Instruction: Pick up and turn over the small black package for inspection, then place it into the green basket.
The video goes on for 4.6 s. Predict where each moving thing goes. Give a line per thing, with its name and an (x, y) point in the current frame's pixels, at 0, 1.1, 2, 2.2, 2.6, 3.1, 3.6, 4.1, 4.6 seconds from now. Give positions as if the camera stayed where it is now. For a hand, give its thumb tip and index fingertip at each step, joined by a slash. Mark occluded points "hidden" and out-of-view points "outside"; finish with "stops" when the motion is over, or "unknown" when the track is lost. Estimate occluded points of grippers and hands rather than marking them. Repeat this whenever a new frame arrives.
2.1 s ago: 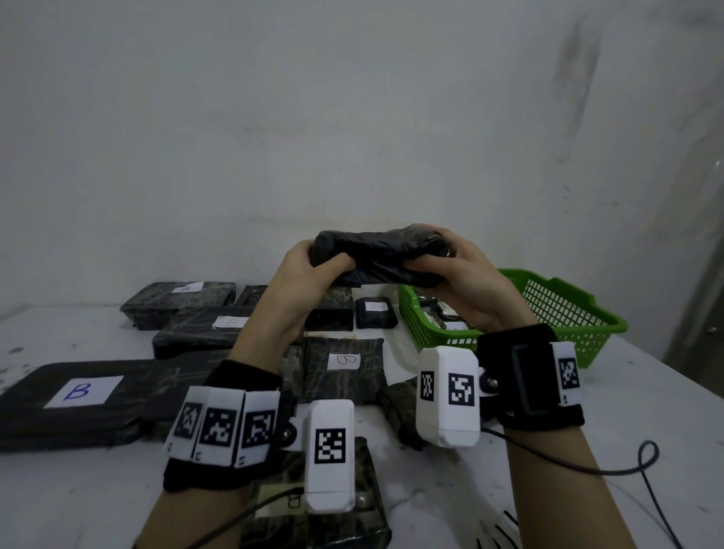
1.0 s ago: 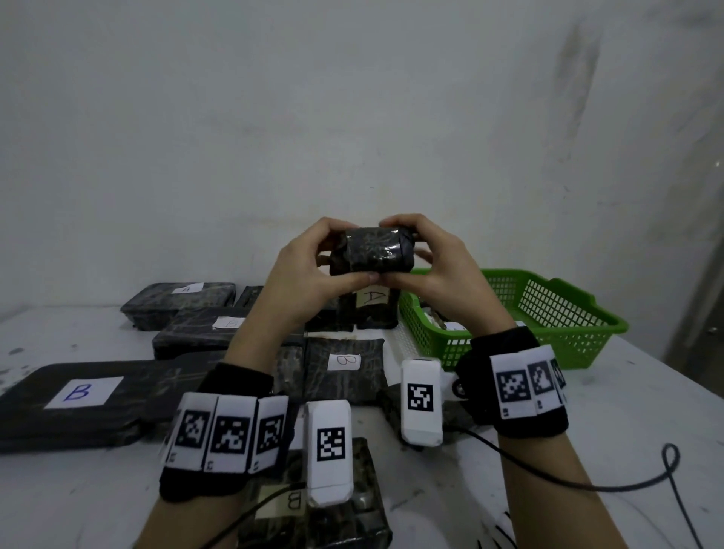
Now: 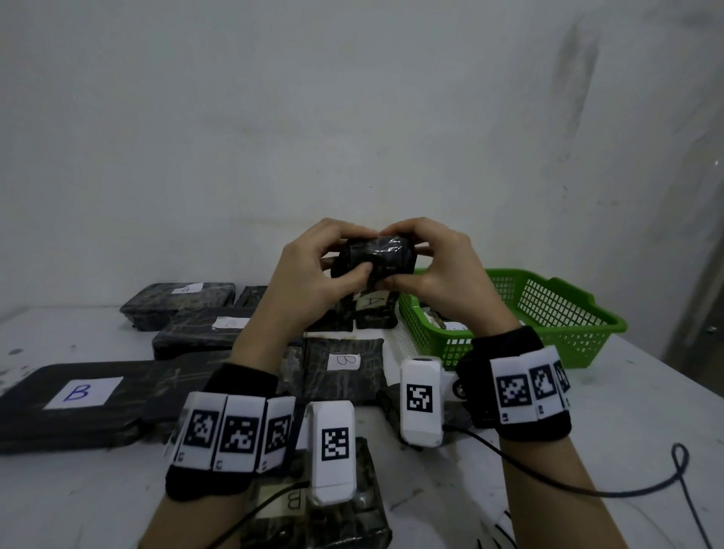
small black package with yellow A label: (377, 265) (377, 246) (384, 274) (387, 280) (379, 295) (370, 299) (379, 261) (373, 260) (384, 267)
left hand: (372, 262)/(380, 230) (328, 248)/(327, 234) (386, 270)/(376, 227) (384, 269)/(380, 223) (383, 265)/(378, 220) (369, 255)/(374, 235) (385, 257)/(348, 219) (376, 255)/(369, 244) (372, 232)/(337, 214)
right hand: (378, 281)/(379, 235) (404, 261)/(425, 235) (381, 279)/(385, 230) (383, 278)/(388, 234) (382, 267)/(379, 226) (378, 257)/(379, 235) (381, 267)/(380, 255) (385, 267)/(384, 252) (399, 264)/(390, 256)

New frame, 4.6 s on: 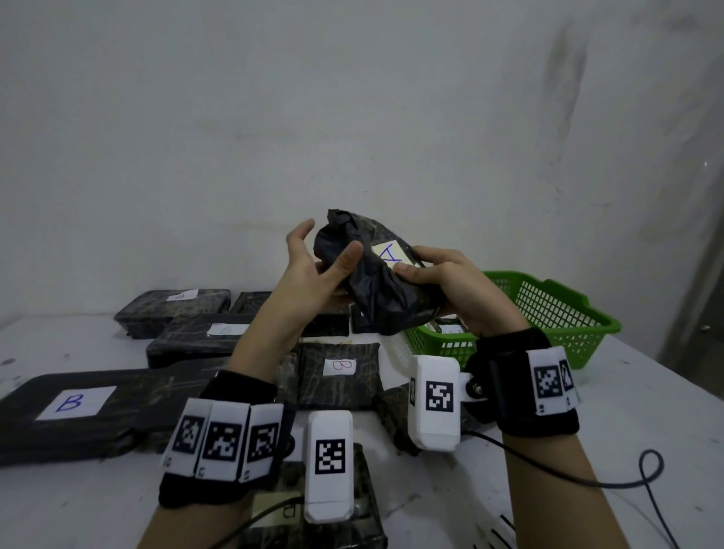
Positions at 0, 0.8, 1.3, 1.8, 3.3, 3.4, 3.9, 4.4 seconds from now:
small black package with yellow A label: (377, 272) (360, 256) (380, 252) (365, 256) (498, 234) (506, 235) (447, 301) (450, 315)
left hand: (363, 238)/(329, 220) (341, 230)/(335, 230) (361, 247)/(348, 241) (339, 243)/(331, 243) (484, 247)/(414, 209) (485, 247)/(409, 215) (436, 277)/(416, 279) (444, 289)/(429, 292)
right hand: (391, 269)/(383, 260) (402, 243)/(383, 251) (410, 243)/(403, 259) (383, 261)/(404, 215) (529, 215)/(527, 229) (527, 217)/(528, 229) (477, 325)/(463, 298) (471, 326)/(461, 313)

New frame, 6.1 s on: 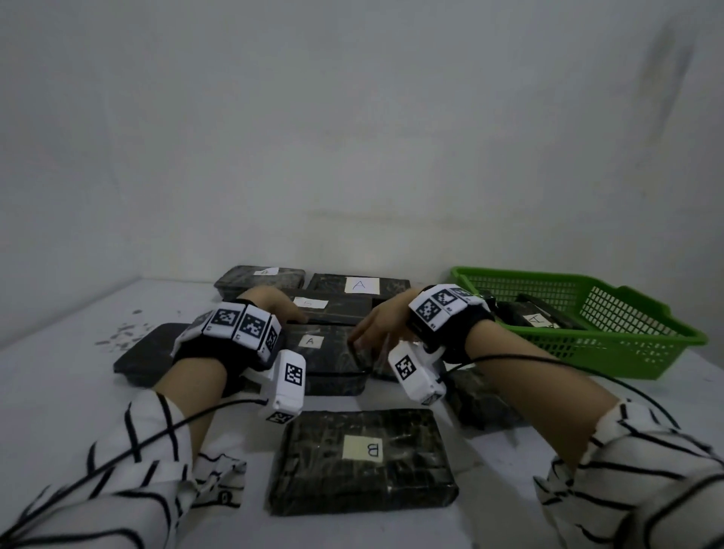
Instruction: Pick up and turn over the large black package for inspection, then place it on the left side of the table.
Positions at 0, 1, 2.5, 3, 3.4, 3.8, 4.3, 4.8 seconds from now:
large black package with white A label: (317, 355) (400, 260) (428, 269) (434, 268) (429, 257) (429, 263) (439, 251) (425, 241)
left hand: (306, 321)/(286, 331) (376, 245)/(361, 248) (402, 288)/(395, 218) (412, 264)/(396, 206) (405, 225)/(362, 214) (399, 256)/(384, 240) (404, 237)/(382, 209) (401, 255)/(368, 201)
right hand: (362, 353)/(352, 349) (433, 242)/(434, 254) (483, 233)/(457, 219) (479, 247)/(468, 200) (459, 237)/(453, 236) (463, 269)/(462, 239) (499, 207)/(492, 205) (481, 247)/(463, 219)

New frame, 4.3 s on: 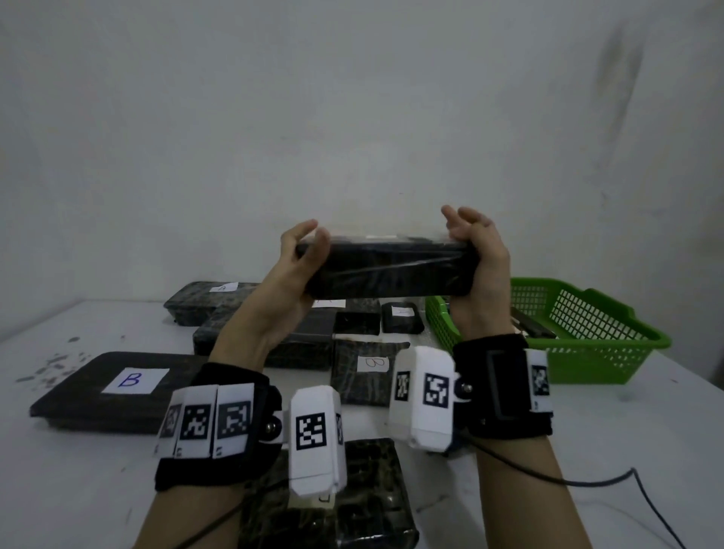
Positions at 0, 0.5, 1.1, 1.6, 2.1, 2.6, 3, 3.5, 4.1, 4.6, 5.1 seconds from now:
large black package with white A label: (388, 266) (376, 254) (379, 281) (380, 255) (371, 230) (422, 216) (401, 247) (390, 259) (382, 249) (387, 248) (369, 252)
left hand: (335, 256)/(328, 220) (340, 274)/(315, 211) (337, 304)/(335, 232) (333, 293)/(326, 221) (348, 277)/(331, 227) (367, 293)/(321, 208) (389, 291)/(371, 225) (364, 289)/(358, 234) (355, 283)/(336, 230) (360, 299)/(312, 208) (353, 273)/(349, 227)
right hand: (452, 216)/(446, 214) (435, 260)/(419, 228) (414, 294)/(423, 213) (423, 295)/(429, 225) (422, 274)/(425, 230) (414, 260)/(442, 202) (408, 282)/(417, 206) (419, 299)/(446, 239) (416, 274)/(440, 217) (410, 274)/(441, 220) (373, 293)/(378, 195)

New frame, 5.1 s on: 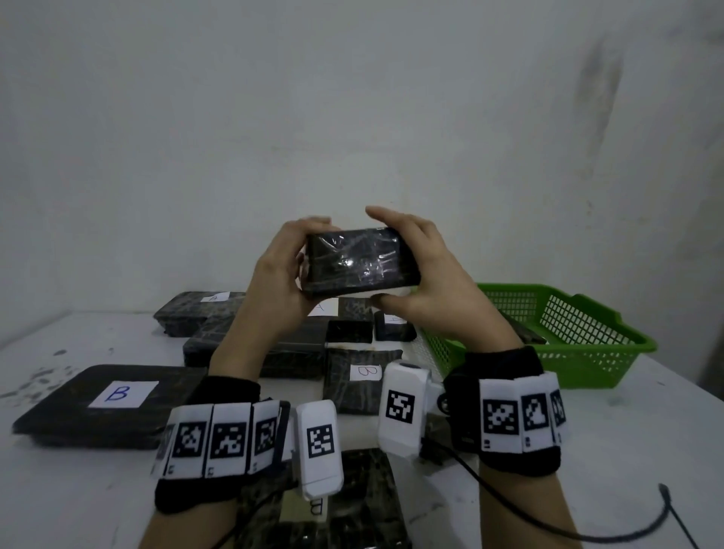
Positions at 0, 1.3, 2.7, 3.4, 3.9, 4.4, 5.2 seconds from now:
large black package with white A label: (360, 261) (360, 271) outside (53, 491) stops
large black package with white B label: (115, 404) (115, 404) (115, 404) (115, 404) (171, 343) (219, 291) (386, 293)
left hand: (344, 282)/(340, 238) (332, 304)/(314, 260) outside (33, 417)/(31, 417) unknown
right hand: (364, 302)/(367, 205) (385, 254)/(408, 240) outside/(57, 499) (93, 444)/(134, 462) unknown

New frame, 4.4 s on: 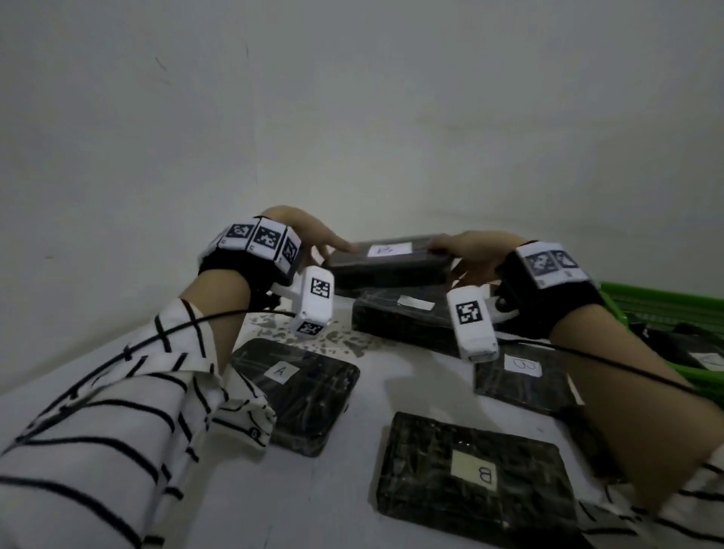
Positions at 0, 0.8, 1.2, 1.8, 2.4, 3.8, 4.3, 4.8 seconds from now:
large black package with white B label: (389, 260) (575, 286) (566, 279) (567, 285) (604, 258) (601, 254) (599, 259) (607, 249)
left hand: (363, 258)/(333, 272) (552, 283)/(526, 266) (541, 276)/(519, 256) (528, 284)/(522, 240) (554, 271)/(575, 224) (573, 235)/(546, 230) (566, 252)/(546, 225) (554, 277)/(549, 229)
right hand: (419, 245)/(426, 262) (618, 299)/(606, 289) (609, 296)/(608, 271) (620, 299)/(626, 260) (643, 277)/(675, 236) (673, 269)/(685, 209) (649, 282)/(687, 221) (654, 292)/(713, 243)

